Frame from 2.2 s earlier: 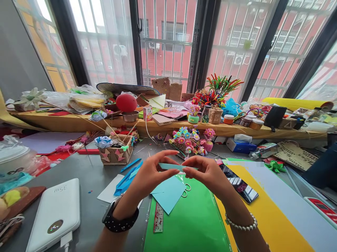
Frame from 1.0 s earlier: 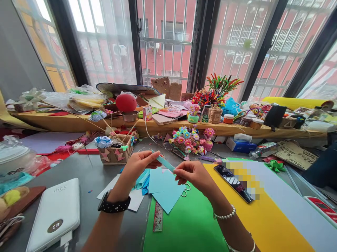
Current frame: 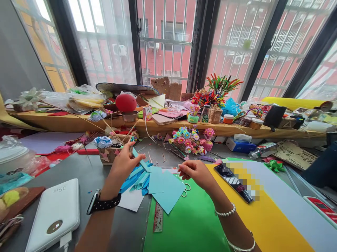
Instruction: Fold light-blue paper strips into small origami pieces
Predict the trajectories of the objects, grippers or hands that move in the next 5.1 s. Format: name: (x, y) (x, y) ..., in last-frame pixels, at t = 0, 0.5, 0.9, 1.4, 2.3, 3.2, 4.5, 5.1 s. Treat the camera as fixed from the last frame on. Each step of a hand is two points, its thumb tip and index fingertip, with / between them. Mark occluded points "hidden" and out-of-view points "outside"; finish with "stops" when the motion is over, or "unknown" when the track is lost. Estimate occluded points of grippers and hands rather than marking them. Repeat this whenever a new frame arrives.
folded light-blue paper strip: (141, 160) hidden hidden hidden hidden hidden hidden (145, 174)
light-blue paper rectangle: (156, 180) (156, 180) (156, 178) (174, 164) (179, 161) (177, 152) (172, 157) (189, 174)
left hand: (148, 153)/(137, 143) (155, 172)/(152, 167) (153, 172)/(154, 163) (169, 155)/(167, 160) (175, 157)/(173, 159) (176, 155)/(176, 157) (177, 156)/(177, 155) (191, 170)/(191, 178)
right hand: (178, 165)/(179, 174) (177, 168)/(178, 176) (177, 170)/(177, 177) (182, 163)/(182, 162) (187, 157)/(187, 150) (188, 157)/(190, 145) (187, 160)/(180, 153) (186, 157)/(183, 162)

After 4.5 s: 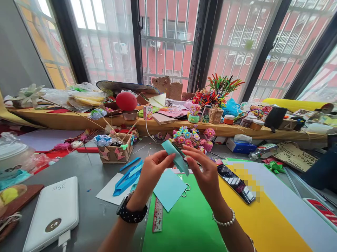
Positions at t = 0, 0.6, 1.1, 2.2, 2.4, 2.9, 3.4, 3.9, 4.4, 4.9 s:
light-blue paper rectangle: (176, 157) (191, 174) (191, 174) (192, 175) (192, 176) (192, 174) (178, 164) (178, 165) (183, 175) (186, 179)
left hand: (177, 156)/(178, 155) (191, 170)/(192, 178) (192, 170)/(191, 178) (193, 173)/(188, 178) (193, 172)/(189, 178) (193, 172)/(189, 178) (179, 161)/(178, 165) (180, 161)/(179, 166) (184, 169)/(185, 175) (187, 173)/(186, 179)
right hand: (187, 160)/(181, 153) (187, 156)/(184, 162) (186, 157)/(184, 162) (187, 156)/(186, 163) (187, 156)/(186, 163) (187, 156)/(186, 164) (181, 165)/(181, 170) (181, 165)/(182, 172) (184, 161)/(183, 165) (185, 160)/(185, 166)

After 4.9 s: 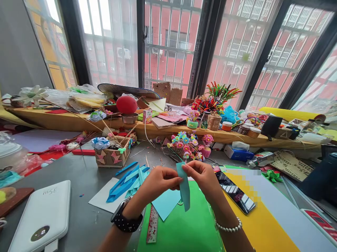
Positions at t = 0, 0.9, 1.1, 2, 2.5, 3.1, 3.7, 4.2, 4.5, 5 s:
light-blue paper rectangle: (184, 185) (183, 186) (183, 189) (186, 189) (185, 187) (181, 174) (162, 160) (176, 172) (178, 174) (181, 170)
left hand: (185, 180)/(184, 186) (181, 170)/(180, 172) (179, 171)/(179, 174) (179, 169)/(178, 174) (178, 169)/(177, 172) (173, 160)/(171, 161) (159, 154)/(158, 157) (178, 174)/(180, 172) (175, 172)/(177, 175) (171, 170)/(172, 173)
right hand: (183, 166)/(183, 172) (182, 169)/(183, 173) (182, 170)/(181, 175) (179, 172)/(180, 177) (178, 173)/(179, 178) (181, 170)/(183, 176) (190, 162)/(190, 170) (184, 174)/(181, 176) (182, 173)/(179, 174) (199, 165)/(196, 167)

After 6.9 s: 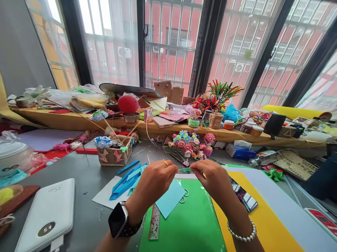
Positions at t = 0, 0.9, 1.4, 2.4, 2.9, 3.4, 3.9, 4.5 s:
left hand: (176, 170)/(177, 175) (172, 169)/(174, 172) (178, 172)/(179, 175) (178, 172)/(178, 175) (170, 168)/(172, 170) (170, 169)/(171, 172) (173, 172)/(175, 175) (172, 168)/(172, 166)
right hand: (192, 168)/(190, 170) (189, 170)/(186, 173) (185, 172)/(181, 174) (184, 173)/(181, 172) (187, 169)/(184, 172) (194, 165)/(191, 167) (183, 173)/(180, 171) (188, 170)/(183, 172)

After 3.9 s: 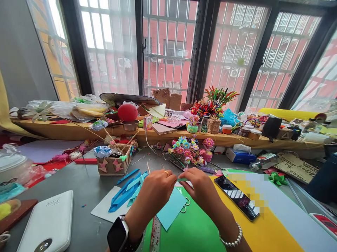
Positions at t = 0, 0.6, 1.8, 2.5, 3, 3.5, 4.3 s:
left hand: (173, 180)/(175, 184) (171, 176)/(172, 174) (171, 179)/(171, 185) (166, 178)/(167, 183) (170, 181)/(172, 183) stops

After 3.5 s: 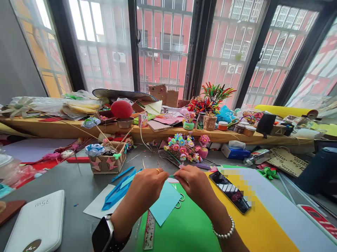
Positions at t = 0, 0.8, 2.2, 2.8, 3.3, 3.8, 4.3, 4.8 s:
light-blue paper rectangle: (172, 176) (174, 176) (174, 172) (179, 177) (175, 183) (176, 185) (174, 187) (171, 187)
left hand: (163, 177)/(167, 182) (165, 177)/(168, 180) (175, 177)/(176, 162) (179, 178)/(179, 165) (175, 170)/(178, 168) (175, 172)/(170, 181) (172, 169)/(171, 180) (171, 169)/(171, 176)
right hand: (177, 177)/(174, 179) (180, 176)/(176, 178) (177, 169)/(177, 177) (182, 166)/(182, 176) (180, 169)/(178, 167) (182, 168)/(181, 163) (181, 171)/(172, 166) (179, 174)/(170, 167)

